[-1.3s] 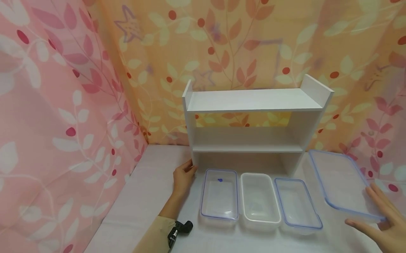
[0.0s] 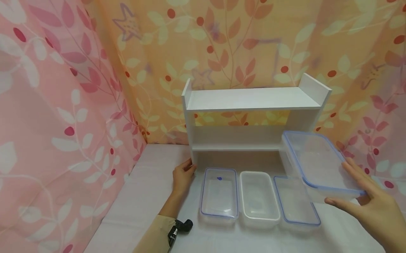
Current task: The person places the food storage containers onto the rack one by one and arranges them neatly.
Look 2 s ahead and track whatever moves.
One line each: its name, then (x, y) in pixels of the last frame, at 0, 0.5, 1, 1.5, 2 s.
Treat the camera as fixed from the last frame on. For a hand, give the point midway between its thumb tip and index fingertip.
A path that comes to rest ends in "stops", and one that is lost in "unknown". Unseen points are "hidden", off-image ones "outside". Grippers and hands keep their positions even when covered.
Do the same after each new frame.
large clear container with blue-rimmed lid: (320, 167) (314, 158) (309, 150) (308, 141) (304, 129)
right hand: (339, 182) (333, 173) (329, 165) (329, 155) (327, 138)

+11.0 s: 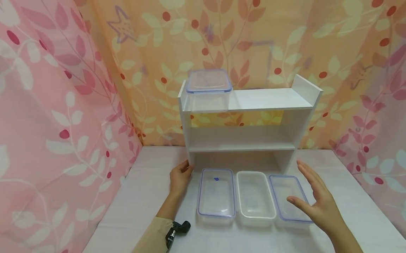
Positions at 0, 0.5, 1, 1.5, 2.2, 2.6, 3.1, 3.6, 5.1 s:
smaller clear container with blue-rimmed lid: (290, 201) (290, 201) (290, 201) (290, 201) (294, 198) (293, 198) (294, 202) (295, 200) (303, 179)
right hand: (296, 185) (299, 193) (300, 200) (298, 206) (297, 210) (297, 212) (298, 213) (299, 211) (311, 189)

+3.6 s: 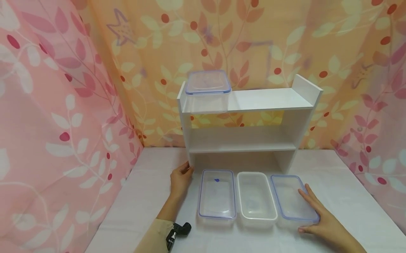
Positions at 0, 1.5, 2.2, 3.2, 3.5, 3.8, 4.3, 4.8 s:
smaller clear container with blue-rimmed lid: (294, 202) (302, 180) (302, 168) (307, 146) (310, 138) (309, 130) (306, 120) (302, 111)
right hand: (300, 212) (312, 190) (315, 177) (321, 155) (324, 145) (324, 135) (321, 123) (316, 112)

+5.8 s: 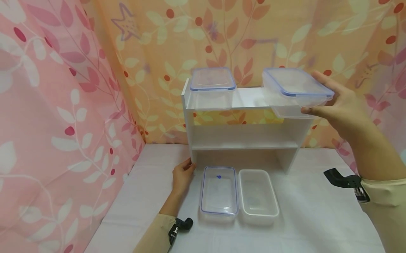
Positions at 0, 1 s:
smaller clear container with blue-rimmed lid: (296, 92) (285, 86)
right hand: (309, 92) (296, 83)

